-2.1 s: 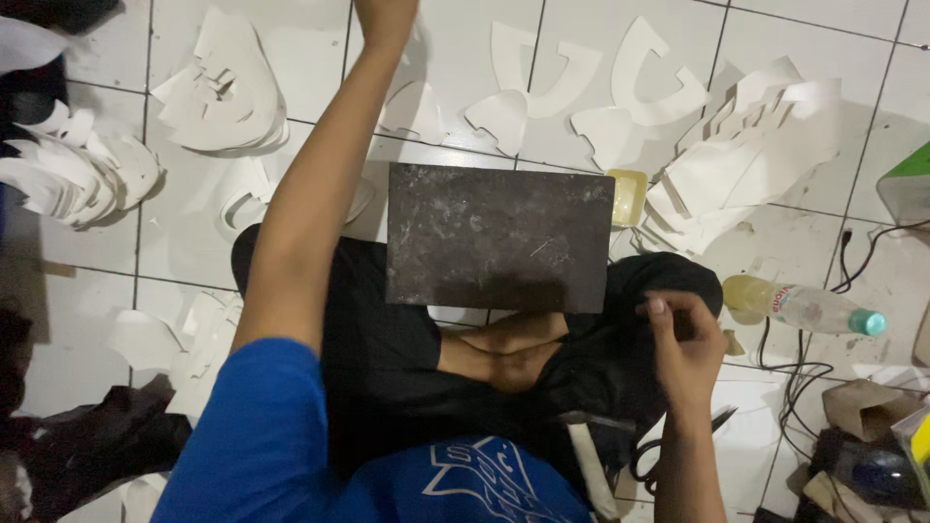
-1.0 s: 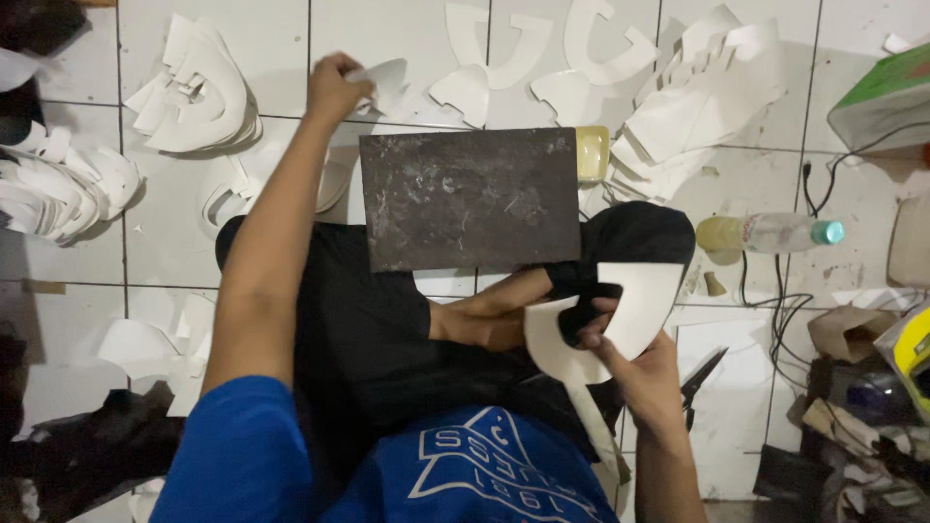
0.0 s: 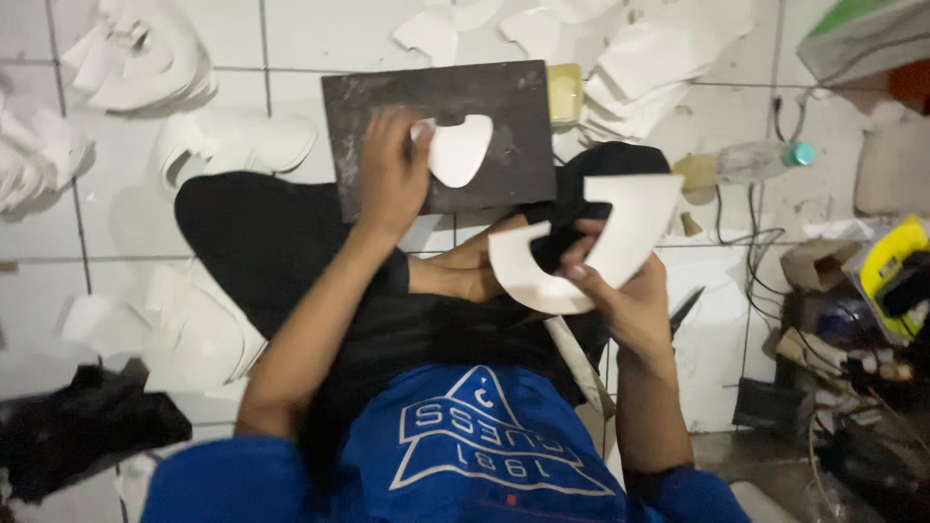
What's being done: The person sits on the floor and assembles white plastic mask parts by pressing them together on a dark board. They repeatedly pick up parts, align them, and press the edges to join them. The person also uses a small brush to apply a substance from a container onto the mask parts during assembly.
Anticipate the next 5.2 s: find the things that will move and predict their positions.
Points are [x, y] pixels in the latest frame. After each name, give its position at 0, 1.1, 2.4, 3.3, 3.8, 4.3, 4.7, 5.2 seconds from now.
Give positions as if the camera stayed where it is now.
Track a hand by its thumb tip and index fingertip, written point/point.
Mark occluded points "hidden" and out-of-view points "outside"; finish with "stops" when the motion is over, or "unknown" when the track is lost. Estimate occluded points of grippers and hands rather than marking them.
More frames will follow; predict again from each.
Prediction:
white U-shaped mask piece: [589, 261] [453, 144] [459, 171] [461, 172] [454, 169] [440, 166] [440, 161] [441, 156]
left hand: [427, 125]/[429, 125] [424, 129]/[401, 106] [434, 178]/[424, 160] [435, 179]/[406, 149] [483, 235]/[465, 194] [478, 223]/[466, 186] [479, 205]/[463, 169] [483, 181]/[467, 142]
right hand: [565, 271]/[583, 225] [489, 120]/[527, 113] [480, 179]/[487, 166] [480, 178]/[492, 171] [479, 177]/[497, 173] [485, 167]/[482, 157] [489, 145]/[497, 147] [491, 136]/[507, 115]

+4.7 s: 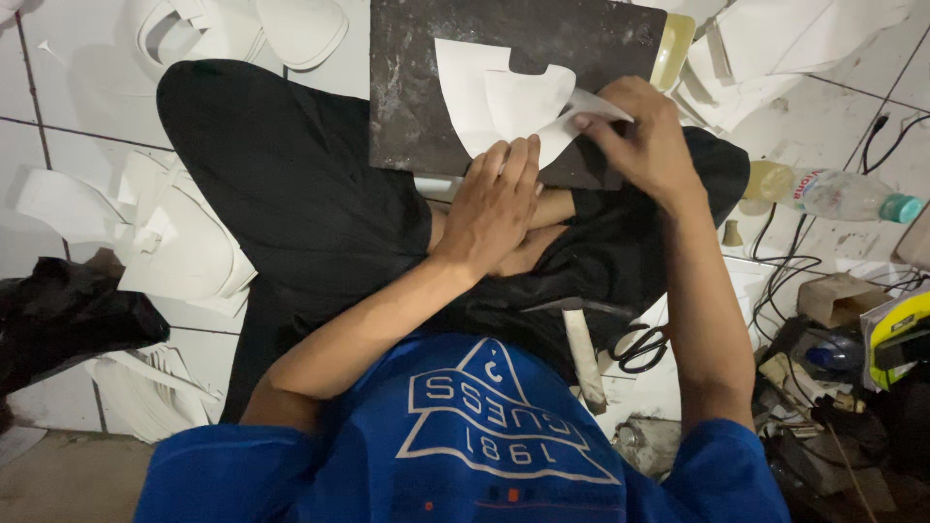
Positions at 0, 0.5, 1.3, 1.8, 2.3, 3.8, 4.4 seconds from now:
white U-shaped mask piece: [509, 119] [511, 112] [507, 113] [502, 129] [535, 70] [525, 63] [524, 59]
left hand: [541, 185]/[536, 138] [556, 160]/[553, 110] [543, 143]/[556, 103] [514, 193]/[523, 177] [514, 101]/[522, 1] [490, 86]/[521, 47] [484, 94]/[526, 52]
right hand: [574, 117]/[582, 120] [576, 99]/[605, 77] [571, 89]/[557, 72] [534, 129]/[550, 123] [571, 101]/[585, 71] [549, 63]/[557, 73] [557, 102]/[574, 90]

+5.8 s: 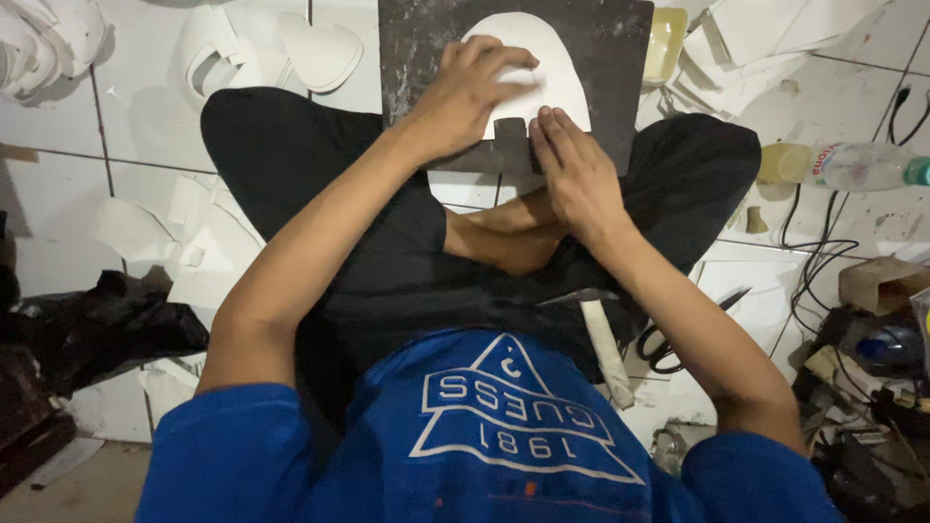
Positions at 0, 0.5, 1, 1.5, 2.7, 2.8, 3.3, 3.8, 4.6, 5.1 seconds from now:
white U-shaped mask piece: [526, 65] [516, 69] [515, 177] [533, 194] [522, 238] [520, 247] [520, 248] [510, 174] [223, 259] [223, 259]
small white shield-shaped mask piece: [513, 90] [512, 87] [513, 193] [529, 206] [522, 251] [518, 258] [517, 263] [495, 163] [209, 258] [209, 258]
left hand: [499, 85]/[542, 77] [503, 56]/[485, 40] [522, 166]/[514, 155] [518, 207]/[505, 203] [504, 243]/[498, 235] [511, 235]/[506, 226] [515, 262]/[520, 247] [454, 240]/[419, 195] [233, 299]/[206, 324] [272, 117]/[275, 131]
right hand: [548, 156]/[536, 120] [567, 99]/[581, 87] [537, 161]/[551, 153] [557, 175]/[567, 167] [541, 229]/[550, 223] [541, 233]/[548, 230] [526, 251]/[530, 244] [518, 229]/[557, 200] [552, 186]/[557, 174] outside

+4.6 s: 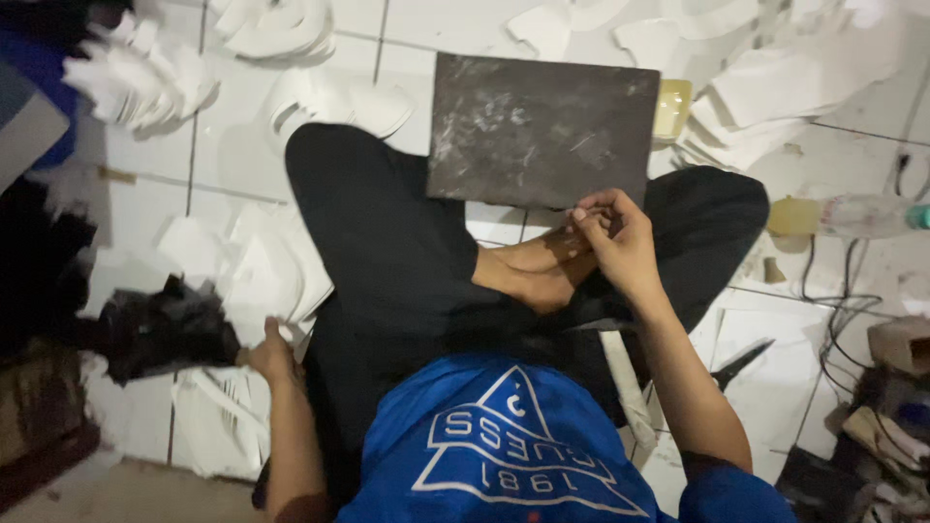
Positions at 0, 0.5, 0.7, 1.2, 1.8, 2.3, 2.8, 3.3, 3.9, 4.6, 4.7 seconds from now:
small white shield-shaped mask piece: [541, 30] [541, 30] [541, 30] outside [519, 143] [524, 144] stops
white U-shaped mask piece: [589, 13] [589, 13] [589, 13] [589, 13] [589, 13] outside outside [541, 158] [530, 162] stops
left hand: [269, 311]/[240, 334] [341, 140]/[341, 152] [352, 115]/[355, 132] [364, 123]/[370, 120] [380, 122]/[377, 118] [528, 176]/[539, 138] [549, 175]/[549, 128] [529, 152]/[528, 141] [518, 156]/[505, 141] [515, 167]/[493, 158] [516, 165]/[495, 155]
right hand: [573, 214]/[578, 205] [621, 37]/[626, 33] [567, 21]/outside outside [558, 18]/[586, 3] [570, 28]/[580, 3] outside [560, 167]/[555, 160] [547, 172]/[563, 148] [539, 182]/[557, 169] [541, 182]/[559, 171]

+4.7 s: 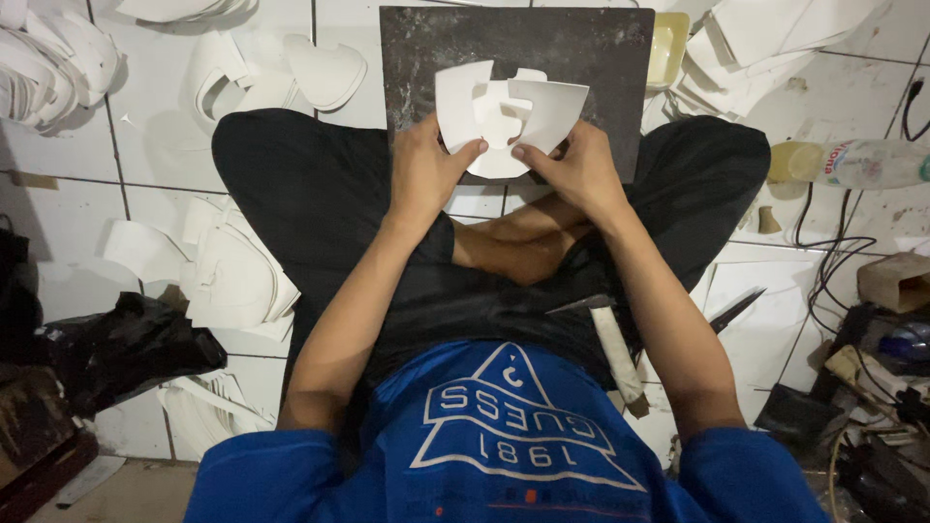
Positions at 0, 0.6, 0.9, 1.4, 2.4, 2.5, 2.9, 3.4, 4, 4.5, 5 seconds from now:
small white shield-shaped mask piece: [501, 112] [501, 112] [498, 114] [491, 114] [495, 112] [496, 111] [494, 111] [495, 106] [491, 108] [494, 108] [502, 139]
white U-shaped mask piece: [503, 134] [501, 135] [503, 131] [491, 129] [479, 132] [480, 131] [489, 128] [487, 123] [479, 126] [485, 125] [507, 126]
left hand: [485, 143]/[460, 132] [486, 141]/[462, 135] [486, 141]/[464, 128] [497, 177]/[500, 157] [522, 188]/[511, 142] [523, 185]/[511, 138] [533, 170]/[521, 122] [539, 155]/[528, 103] [543, 156]/[529, 104] [547, 225]/[541, 210] [487, 126]/[469, 97]
right hand: [516, 156]/[537, 140] [515, 150]/[540, 145] [510, 147]/[538, 142] [509, 144]/[539, 137] [535, 136]/[546, 118] [535, 134]/[548, 108] [546, 101]/[578, 80] [544, 75]/[564, 61] [521, 78]/[519, 71] [521, 99]/[540, 63] [607, 107]/[618, 79]

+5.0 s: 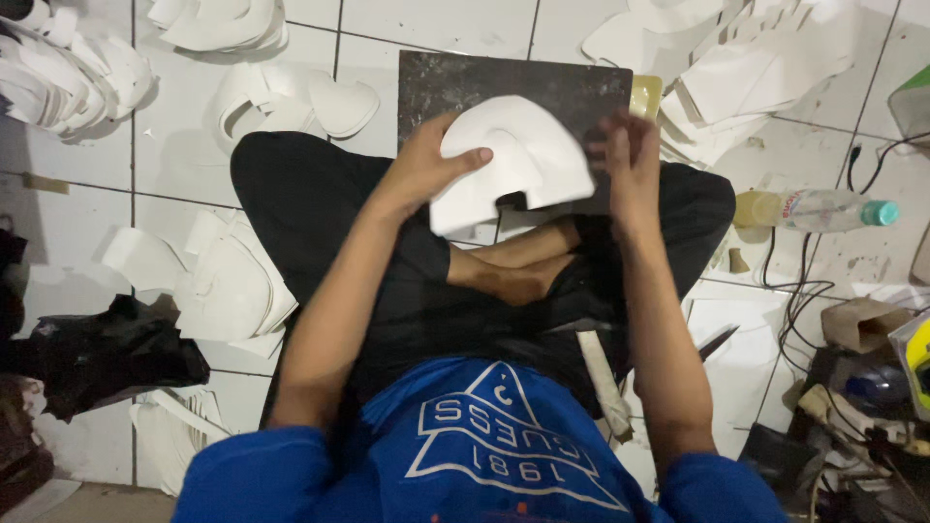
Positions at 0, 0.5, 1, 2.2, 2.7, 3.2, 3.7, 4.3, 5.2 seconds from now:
small white shield-shaped mask piece: [506, 163] [500, 148] [500, 145] [502, 145] [503, 152] [504, 146] [512, 147] [523, 239] [535, 217]
white U-shaped mask piece: [511, 148] [499, 126] [506, 120] [506, 122] [510, 124] [515, 128] [515, 133] [523, 221] [536, 203]
left hand: [493, 151]/[477, 126] [498, 172]/[520, 145] [497, 159]/[503, 143] [487, 160]/[528, 138] [513, 161]/[530, 148] [505, 138]/[520, 124] [494, 116]/[484, 118] [521, 207]/[514, 208] [500, 252]/[486, 231]
right hand: [597, 141]/[607, 119] [538, 130]/[551, 129] [540, 123]/[558, 128] [551, 150]/[559, 145] [547, 162]/[560, 150] [527, 224]/[525, 177] [566, 151]/[584, 125] [538, 199]/[546, 198] [575, 228]/[586, 229]

